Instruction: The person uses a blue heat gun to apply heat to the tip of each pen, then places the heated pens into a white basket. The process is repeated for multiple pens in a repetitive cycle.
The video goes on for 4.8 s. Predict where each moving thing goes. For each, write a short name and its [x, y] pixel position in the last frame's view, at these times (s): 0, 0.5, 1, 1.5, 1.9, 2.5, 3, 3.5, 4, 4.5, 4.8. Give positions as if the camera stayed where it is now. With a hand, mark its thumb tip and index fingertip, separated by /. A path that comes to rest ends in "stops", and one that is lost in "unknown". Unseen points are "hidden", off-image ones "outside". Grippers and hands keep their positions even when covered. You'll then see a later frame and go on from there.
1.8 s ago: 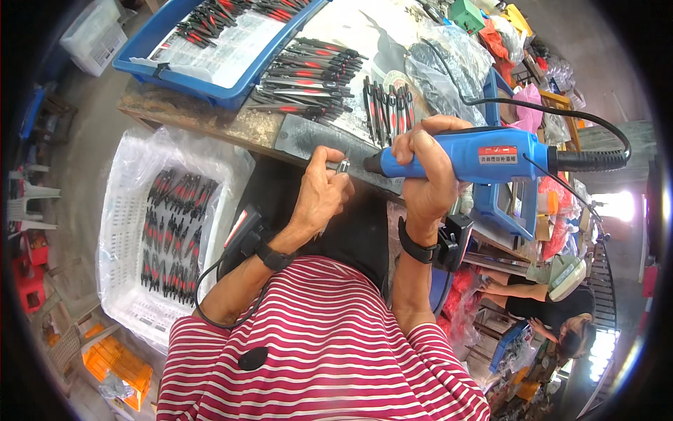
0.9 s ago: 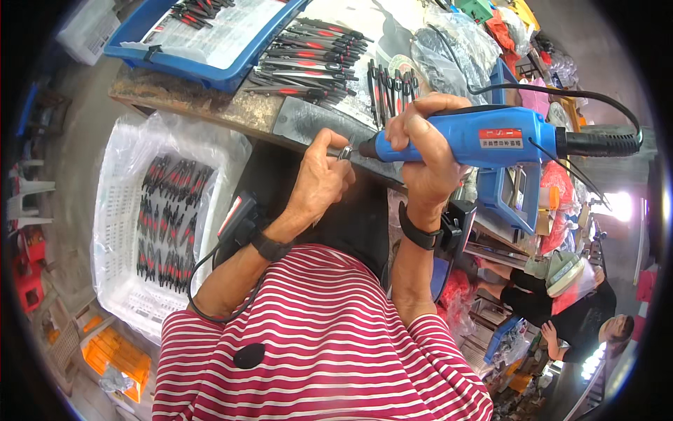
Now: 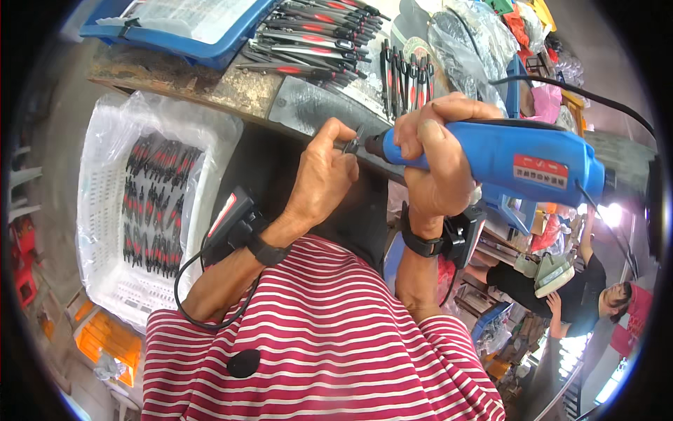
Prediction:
blue corded power tool: [496, 156] [502, 161] [515, 178] [513, 174] [497, 142] [494, 137] [538, 222] [577, 194] [494, 36] [461, 43] [454, 43]
black and red pen: [347, 146] [345, 143] [344, 143] [345, 143] [347, 143] [343, 140] [338, 147] [371, 75] hidden hidden hidden
left hand: [350, 159]/[351, 142] [350, 159]/[350, 140] [354, 154]/[351, 136] [352, 155]/[352, 138] [346, 156]/[343, 132] [344, 154]/[340, 130] [350, 155]/[345, 140] [374, 82]/[375, 72] [392, 87]/[410, 86] [351, 22]/[375, 15] [344, 25]/[363, 12]
right hand: [422, 118]/[437, 102] [417, 118]/[421, 111] [432, 129]/[459, 95] [424, 127]/[443, 101] [409, 115]/[420, 91] [385, 108]/[400, 97] [462, 177]/[486, 160] [537, 166]/[529, 153] [470, 45]/[494, 52] [450, 57]/[471, 48] [453, 64]/[464, 50]

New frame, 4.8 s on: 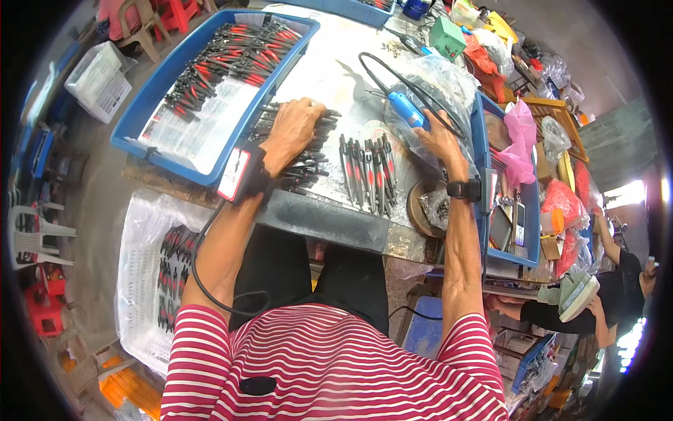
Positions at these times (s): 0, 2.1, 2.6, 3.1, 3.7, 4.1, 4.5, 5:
blue corded power tool: [408, 112] [396, 120] stops
right hand: [415, 130]/[424, 111] [406, 161]/[411, 144] [388, 201]/[384, 178] [477, 271]/[457, 230] [334, 286]/[333, 271] [349, 262]/[350, 255] [354, 258]/[355, 252] [355, 254]/[355, 250]

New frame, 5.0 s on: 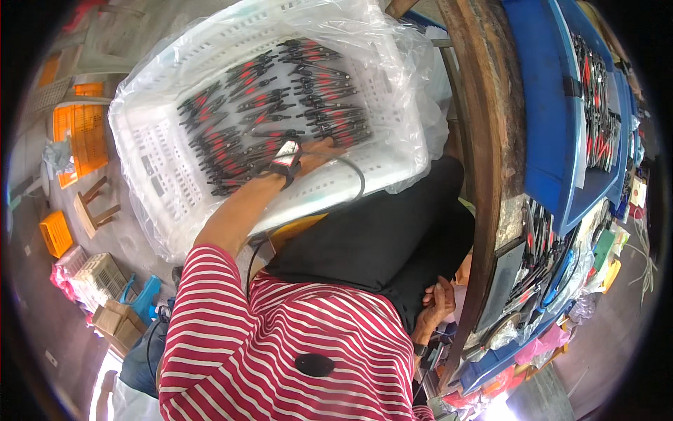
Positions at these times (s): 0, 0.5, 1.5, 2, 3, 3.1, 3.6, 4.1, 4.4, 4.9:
left hand: [303, 159]/[305, 155] [295, 162]/[297, 158] [313, 133]/[314, 130] [310, 137]/[309, 137] [306, 126]/[306, 114] [305, 125]/[306, 112] [308, 126]/[307, 111] [305, 126]/[307, 114] [310, 122]/[311, 112] [327, 113]/[318, 113]

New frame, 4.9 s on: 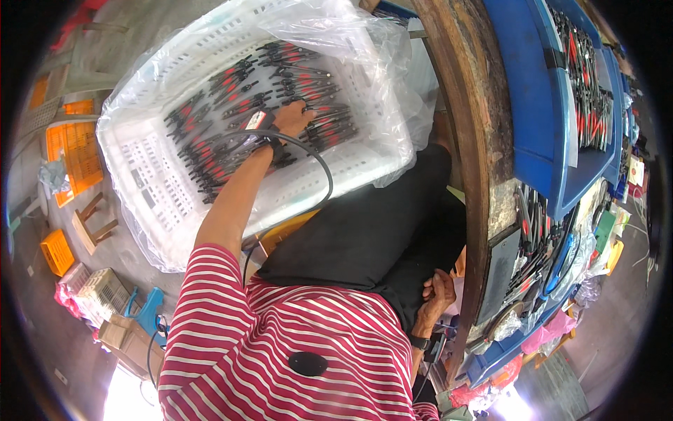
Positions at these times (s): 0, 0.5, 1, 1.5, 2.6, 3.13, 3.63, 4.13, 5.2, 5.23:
bunch of black and red pens: hidden [292, 119] [421, 256] [408, 256] [397, 252] stops
left hand: [312, 113]/[303, 114] [297, 114]/[290, 125] [393, 253]/[397, 244] [351, 174]/[352, 173] [289, 110]/[288, 105] [294, 129]/[294, 121] [295, 131]/[293, 123] [294, 131]/[292, 125] [303, 110]/[307, 96] [303, 110]/[307, 97]
right hand: [438, 276]/[436, 270] [437, 274]/[436, 265] [393, 284]/[419, 227] [426, 245]/[406, 246] [408, 241]/[393, 242] [407, 238]/[393, 240] [407, 236]/[393, 241] stops

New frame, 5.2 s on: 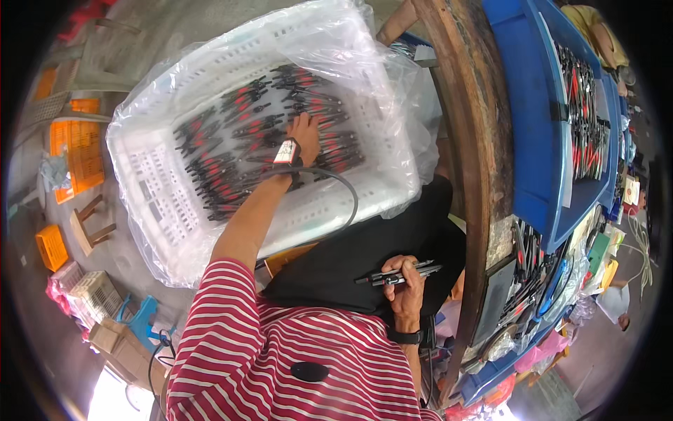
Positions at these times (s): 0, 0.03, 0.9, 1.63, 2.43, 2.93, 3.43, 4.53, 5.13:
left hand: [312, 134]/[316, 121] [312, 135]/[317, 121] [307, 105]/[313, 92] [307, 118]/[307, 107] [382, 287]/[396, 270] [393, 288]/[397, 271] [287, 98]/[289, 91] [283, 107]/[290, 98] [287, 114]/[291, 103]
right hand: [409, 260]/[397, 266] [409, 260]/[397, 266] [409, 262]/[397, 268] [409, 262]/[396, 268] [407, 270]/[391, 250] [424, 264]/[409, 268] [410, 264]/[395, 276] [411, 264]/[394, 272] [411, 262]/[391, 270]

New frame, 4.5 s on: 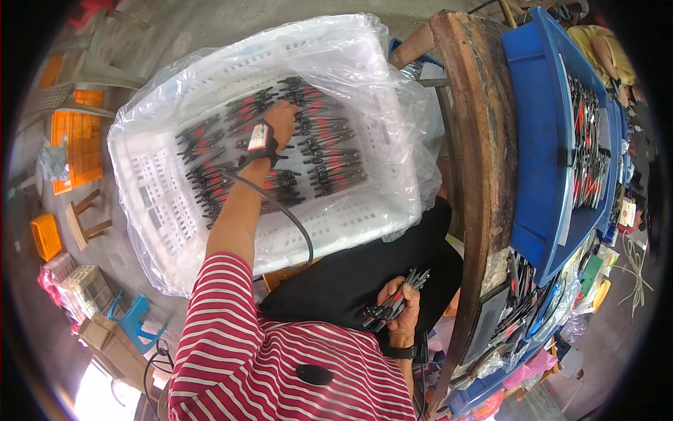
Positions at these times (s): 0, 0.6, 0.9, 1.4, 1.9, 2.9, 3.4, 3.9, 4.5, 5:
left hand: [288, 120]/[295, 111] [292, 127]/[297, 116] [293, 124]/[299, 111] [300, 112]/[304, 102] [297, 118]/[303, 107] [295, 123]/[301, 110] [292, 108]/[293, 97] [292, 116]/[292, 100] [290, 118]/[297, 100] [289, 109]/[288, 91]

